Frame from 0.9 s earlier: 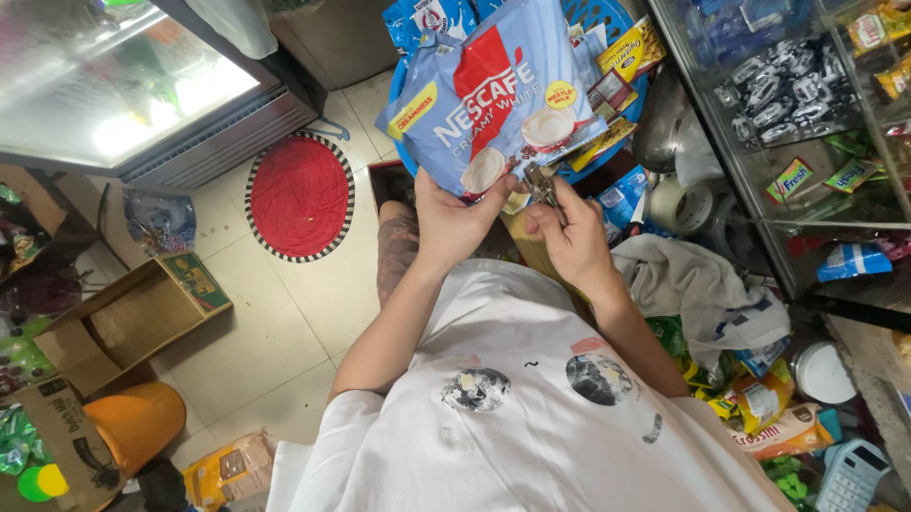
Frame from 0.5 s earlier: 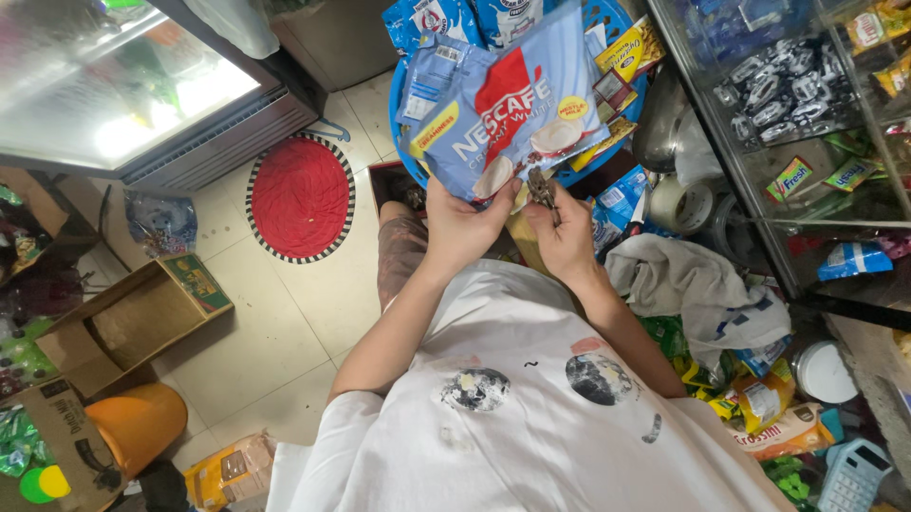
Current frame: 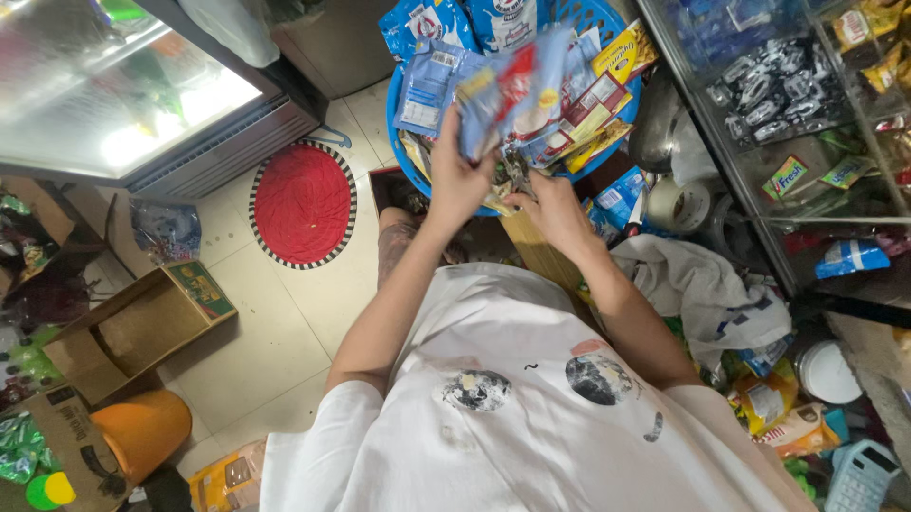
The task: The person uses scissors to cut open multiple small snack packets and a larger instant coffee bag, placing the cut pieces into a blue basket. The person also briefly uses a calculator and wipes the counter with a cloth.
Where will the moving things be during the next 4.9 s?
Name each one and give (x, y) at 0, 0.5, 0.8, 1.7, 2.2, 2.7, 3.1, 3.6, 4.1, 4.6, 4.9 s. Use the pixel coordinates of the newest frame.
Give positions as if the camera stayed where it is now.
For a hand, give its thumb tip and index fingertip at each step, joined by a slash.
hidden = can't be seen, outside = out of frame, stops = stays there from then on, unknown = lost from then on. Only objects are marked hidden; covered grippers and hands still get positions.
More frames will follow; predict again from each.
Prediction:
small metal scissors: (517, 174) (537, 83) (542, 101) (561, 182) (528, 196) (525, 195) (511, 188) (508, 160) (540, 65) (579, 81) (653, 56)
light blue Nescafe sachet: (510, 97) (436, 43) (456, 79) hidden hidden hidden hidden hidden hidden hidden hidden
light blue Nescafe sachet: hidden (539, 127) (554, 116) (488, 81) (485, 94) (487, 97) (497, 95) (448, 62) (456, 86) (437, 64) (437, 64)
light blue Nescafe sachet: hidden hidden hidden hidden hidden hidden hidden (535, 99) (534, 104) (541, 120) (508, 151)
left hand: (496, 151)/(461, 100) (446, 101)/(406, 58) (438, 116)/(383, 66) (463, 146)/(479, 123) (471, 164)/(483, 151) (477, 168)/(489, 155) (475, 163)/(487, 149) (438, 119)/(444, 111) (461, 150)/(456, 114) (520, 160)/(500, 106) (492, 158)/(489, 132)
right hand: (507, 197)/(523, 185) (555, 98)/(542, 88) (562, 89)/(550, 71) (549, 190)/(534, 189) (506, 200)/(513, 192) (499, 207)/(513, 200) (497, 205)/(503, 194) (507, 175)/(517, 166) (551, 83)/(550, 63) (573, 108)/(580, 80) (609, 80)/(605, 71)

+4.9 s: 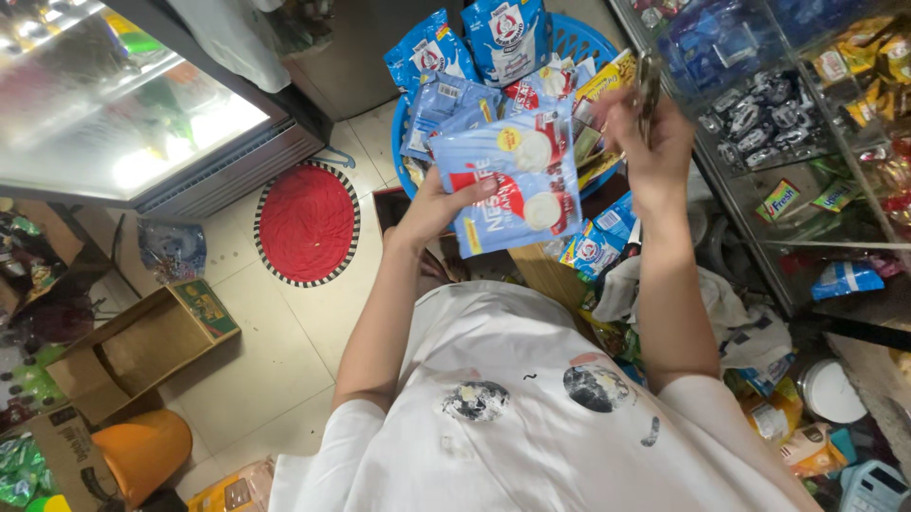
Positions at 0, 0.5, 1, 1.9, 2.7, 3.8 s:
small metal scissors: (646, 94) (582, 192) (528, 215) (530, 225) (519, 218) (586, 86)
light blue Nescafe sachet: (508, 182) (505, 133) (476, 123) (484, 129) (504, 138) (481, 151)
left hand: (493, 188)/(489, 162) (482, 206)/(482, 161) (475, 194)/(473, 169) (472, 200)/(470, 172) (487, 191)/(485, 166) (497, 194)/(496, 167)
right hand: (605, 116)/(601, 107) (546, 185)/(564, 156) (511, 226)/(504, 219) (507, 234)/(518, 209) (509, 232)/(522, 222) (571, 124)/(551, 94)

